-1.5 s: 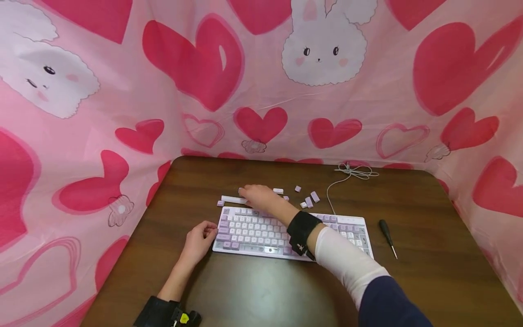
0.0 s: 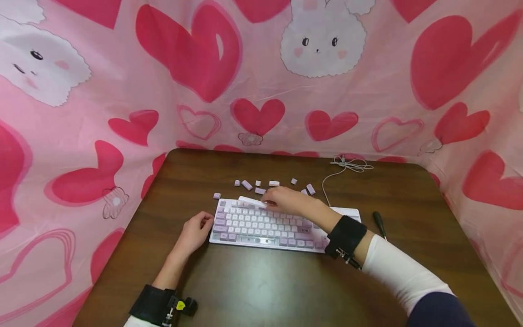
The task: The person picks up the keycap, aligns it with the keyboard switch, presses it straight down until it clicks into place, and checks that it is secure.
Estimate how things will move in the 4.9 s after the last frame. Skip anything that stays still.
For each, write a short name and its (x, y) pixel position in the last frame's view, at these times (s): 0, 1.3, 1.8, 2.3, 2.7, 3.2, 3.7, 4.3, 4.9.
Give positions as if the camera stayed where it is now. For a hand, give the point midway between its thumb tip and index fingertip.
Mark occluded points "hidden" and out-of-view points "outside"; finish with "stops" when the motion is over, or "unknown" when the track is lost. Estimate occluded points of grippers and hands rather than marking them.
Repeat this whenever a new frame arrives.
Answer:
long white spacebar keycap: (255, 203) (253, 236) stops
left hand: (211, 223) (242, 237) (242, 239) (242, 240) (243, 241) (242, 242) (241, 238) (241, 240) (222, 209)
right hand: (265, 210) (265, 238) (266, 241) (267, 241) (268, 240) (266, 240) (266, 240) (265, 240) (272, 241)

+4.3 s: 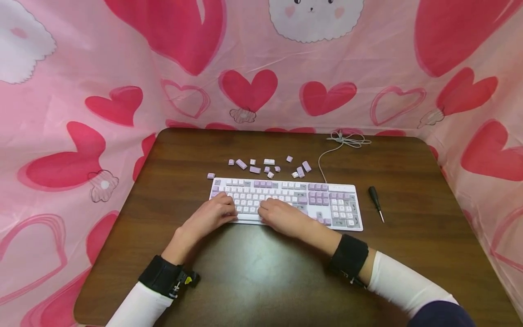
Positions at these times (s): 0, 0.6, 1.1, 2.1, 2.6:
left hand: (236, 222) (216, 192) (209, 188) stops
right hand: (260, 221) (267, 222) (291, 209) (292, 162) (289, 162)

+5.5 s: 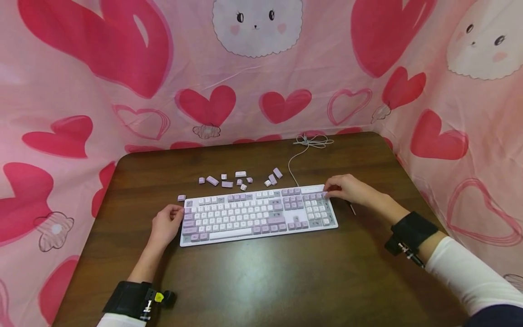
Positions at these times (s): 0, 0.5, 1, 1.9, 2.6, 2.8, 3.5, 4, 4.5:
right hand: (326, 197) (325, 198) (324, 198) (324, 200) (325, 203) (326, 203) (326, 203) (326, 202) (327, 186)

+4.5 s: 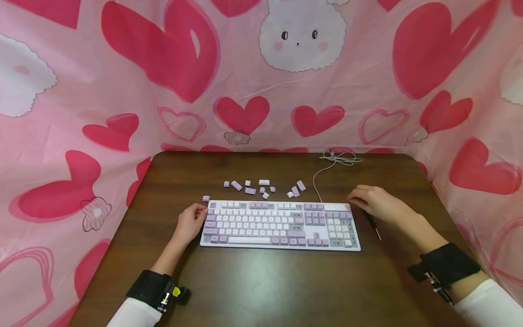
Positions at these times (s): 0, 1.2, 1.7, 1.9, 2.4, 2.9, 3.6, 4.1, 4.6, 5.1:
elongated purple keycap: (301, 185) (300, 184) (302, 186) (303, 187) (321, 194) (349, 214) (352, 226) stops
right hand: (352, 204) (299, 188) (302, 189) (303, 190) (323, 198) (350, 218) (352, 230) stops

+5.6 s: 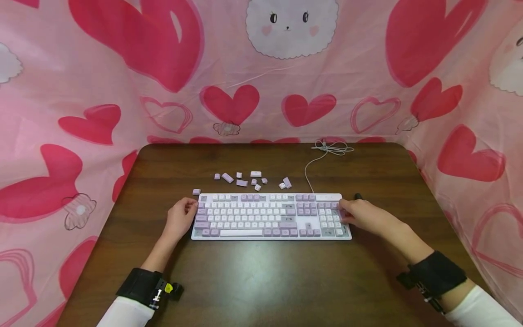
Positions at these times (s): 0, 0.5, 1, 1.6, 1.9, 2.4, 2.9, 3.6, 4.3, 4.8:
elongated purple keycap: (287, 183) (287, 183) (287, 183) (287, 183) (286, 183) (287, 182) (289, 185) (311, 194) (345, 221) (347, 228)
right hand: (343, 220) (333, 209) (305, 190) (286, 182) (284, 182) (287, 181) (289, 185) (309, 197) (348, 225) (351, 231)

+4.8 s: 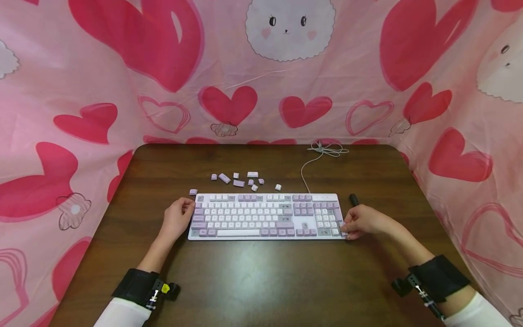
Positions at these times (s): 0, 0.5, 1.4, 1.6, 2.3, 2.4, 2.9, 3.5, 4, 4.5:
right hand: (346, 232) (345, 232) (343, 232) (344, 232) (344, 228) (344, 226) (320, 207) (277, 189) (268, 181) (276, 187)

